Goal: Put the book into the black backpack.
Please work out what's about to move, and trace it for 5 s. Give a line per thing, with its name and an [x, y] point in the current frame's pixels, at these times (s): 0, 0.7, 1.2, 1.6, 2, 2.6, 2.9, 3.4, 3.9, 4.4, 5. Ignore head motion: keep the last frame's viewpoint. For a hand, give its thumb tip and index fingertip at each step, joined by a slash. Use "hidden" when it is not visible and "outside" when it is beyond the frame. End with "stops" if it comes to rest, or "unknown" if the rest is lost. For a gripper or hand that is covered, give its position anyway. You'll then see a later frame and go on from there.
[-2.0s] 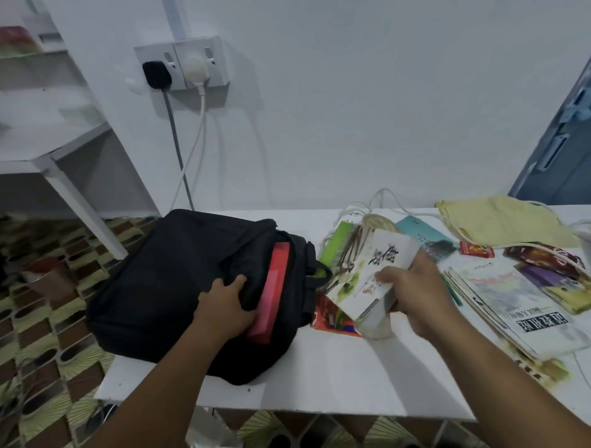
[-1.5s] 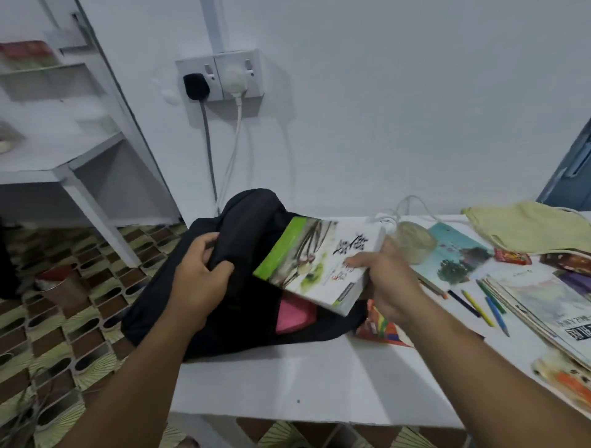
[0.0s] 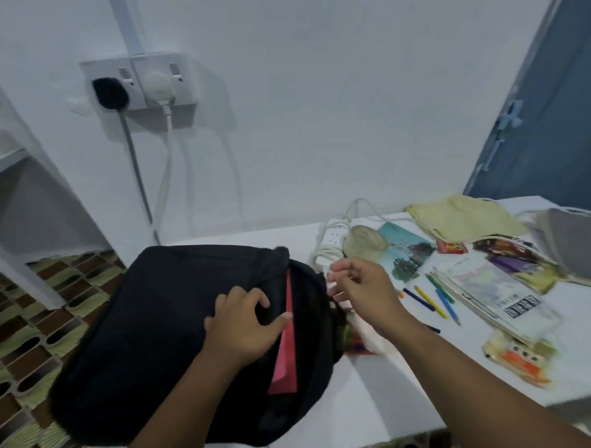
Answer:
black backpack: [189, 342] [227, 329] [227, 329] [227, 329] [206, 329] [186, 321] [183, 318] [190, 325] [206, 326] [279, 318] [279, 318]
teal book: [403, 251] [392, 255] [402, 256] [434, 226] [350, 221] [246, 282] [231, 290] hidden hidden hidden hidden
left hand: [292, 314]/[270, 308] [319, 309]/[303, 310] [315, 309]/[301, 308] [313, 311]/[285, 292] [227, 286]/[200, 257] [178, 262]/[151, 231] [180, 261]/[155, 231] [189, 268]/[167, 244] [339, 305]/[334, 289] [358, 324]/[343, 317] [360, 321]/[348, 310]
right hand: [339, 279]/[331, 274] [406, 251]/[414, 240] [419, 244]/[420, 242] [442, 198]/[438, 190] [383, 203]/[387, 191] [266, 273]/[272, 265] [233, 294]/[238, 290] [234, 306]/[223, 298] [384, 292]/[375, 288] [517, 306]/[536, 298] [524, 292]/[513, 274]

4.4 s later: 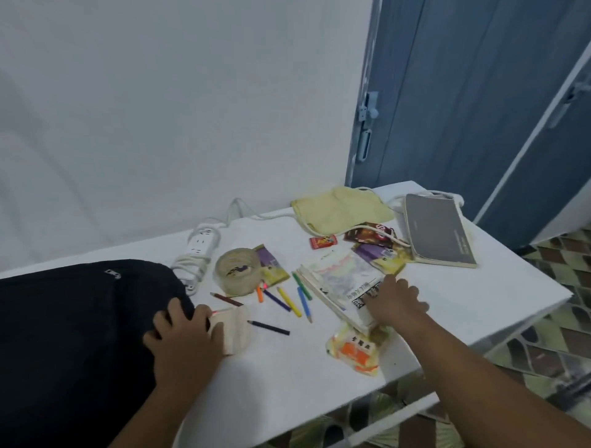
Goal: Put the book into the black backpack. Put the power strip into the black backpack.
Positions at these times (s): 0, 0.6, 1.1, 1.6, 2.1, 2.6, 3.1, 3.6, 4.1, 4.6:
black backpack: [78, 346] [78, 346] outside outside [2, 364] [34, 374] [32, 385] [121, 327] stops
worn white book with black title: [344, 285] [342, 277] [219, 262] [68, 329] [45, 320] [44, 313] hidden hidden hidden hidden
grey book: [439, 230] [439, 230] [439, 230] [439, 230] [439, 230] [439, 230] [439, 230] [439, 230] [434, 230] [401, 198]
left hand: [214, 337]/[198, 332] [214, 333]/[203, 323] [140, 337]/[121, 311] outside outside outside [21, 298]/[3, 273] [336, 267]/[339, 258] [392, 274]/[377, 261] [350, 231]/[343, 226]
right hand: [367, 294]/[387, 283] [364, 282]/[356, 266] [253, 258]/[254, 231] [134, 305]/[128, 290] [96, 292]/[83, 282] [71, 321]/[72, 301] [100, 306]/[83, 283] [369, 250]/[364, 246] [438, 256]/[468, 248] [428, 204]/[440, 177]

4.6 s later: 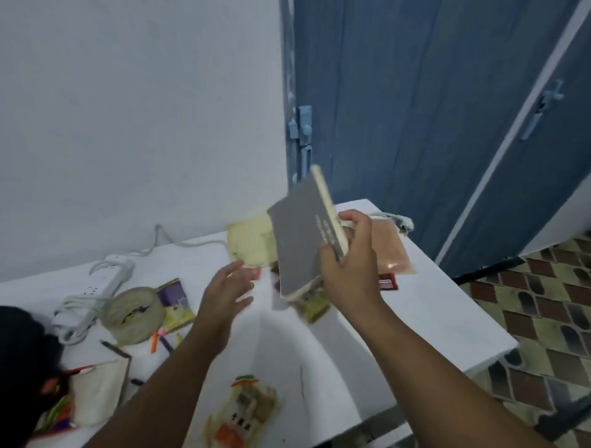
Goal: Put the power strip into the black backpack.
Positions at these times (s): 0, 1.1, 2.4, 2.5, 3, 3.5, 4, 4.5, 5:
black backpack: [23, 374] outside outside outside outside outside outside outside outside
grey book: [306, 236] [73, 290] [15, 354] [19, 355] outside outside outside hidden hidden
left hand: [250, 273]/[248, 264] outside outside outside outside outside outside outside [87, 286]/[79, 273]
right hand: [327, 246]/[334, 217] [66, 309]/[81, 282] [19, 330]/[1, 321] [18, 328]/outside outside outside outside [21, 342]/[3, 336] [127, 266]/[113, 264]

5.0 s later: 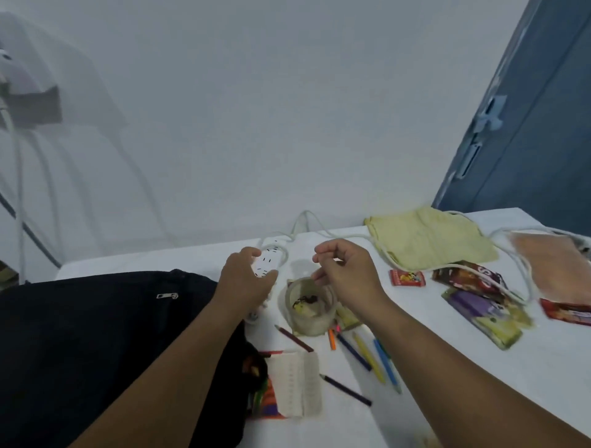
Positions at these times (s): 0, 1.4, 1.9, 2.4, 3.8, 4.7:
white power strip with cord: [265, 270] [157, 350] [132, 379] [144, 414] [262, 395] [269, 430]
left hand: [275, 270]/[260, 254] [224, 287]/[214, 286] [192, 298]/[197, 308] [180, 318]/[201, 317] [244, 284]/[251, 305] [268, 302]/[265, 289]
right hand: [327, 258]/[317, 254] [236, 303]/[221, 303] [205, 314]/[254, 244] [215, 328]/[206, 310] [271, 311]/[251, 302] [276, 280]/[260, 281]

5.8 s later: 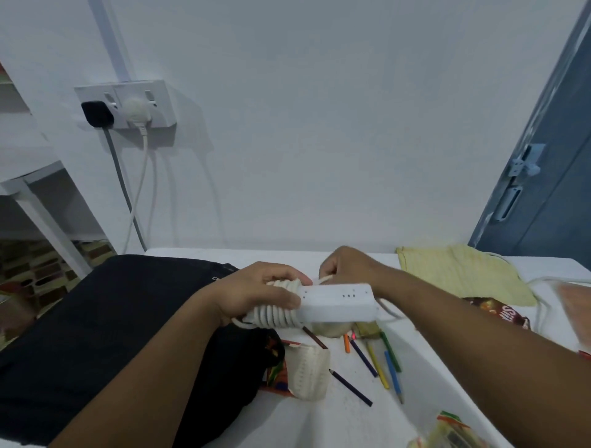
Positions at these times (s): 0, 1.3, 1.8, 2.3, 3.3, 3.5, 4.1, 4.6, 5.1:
white power strip with cord: [309, 304] [294, 274] [292, 292] [277, 258] [295, 298] [271, 286] [275, 278] [293, 303] [280, 297]
left hand: [297, 300]/[309, 285] [280, 274]/[299, 271] [304, 292]/[309, 278] [271, 244]/[282, 248] [307, 293]/[307, 278] [279, 267]/[287, 263] [274, 258]/[282, 273] [288, 290]/[302, 279] [297, 274]/[302, 274]
right hand: [323, 292]/[330, 295] [295, 301]/[333, 303] [310, 282]/[306, 291] [292, 279]/[282, 259] [304, 266]/[288, 258] [303, 264]/[286, 245] [301, 287]/[275, 267] [322, 289]/[340, 283] [309, 273]/[292, 252]

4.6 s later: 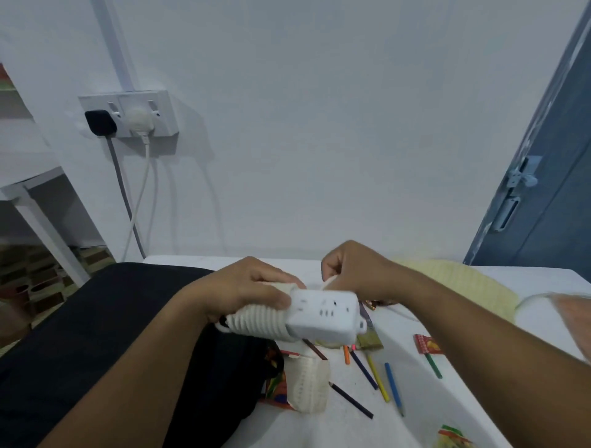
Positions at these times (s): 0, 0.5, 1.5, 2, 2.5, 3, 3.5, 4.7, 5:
white power strip with cord: [294, 314] [280, 308] [291, 323] [268, 283] [268, 285] [292, 308] [259, 276] [277, 314] [275, 300]
left hand: [289, 301]/[303, 290] [297, 285]/[302, 284] [302, 324]/[308, 302] [274, 261]/[281, 260] [274, 265]/[280, 264] [313, 312]/[305, 276] [257, 254]/[266, 267] [291, 280]/[299, 282] [275, 268]/[288, 284]
right hand: [322, 300]/[340, 295] [310, 283]/[292, 262] [311, 299]/[316, 285] [296, 264]/[285, 246] [297, 295]/[320, 309] [303, 264]/[301, 246] [301, 272]/[296, 278] [294, 275]/[281, 257] [300, 268]/[284, 263]

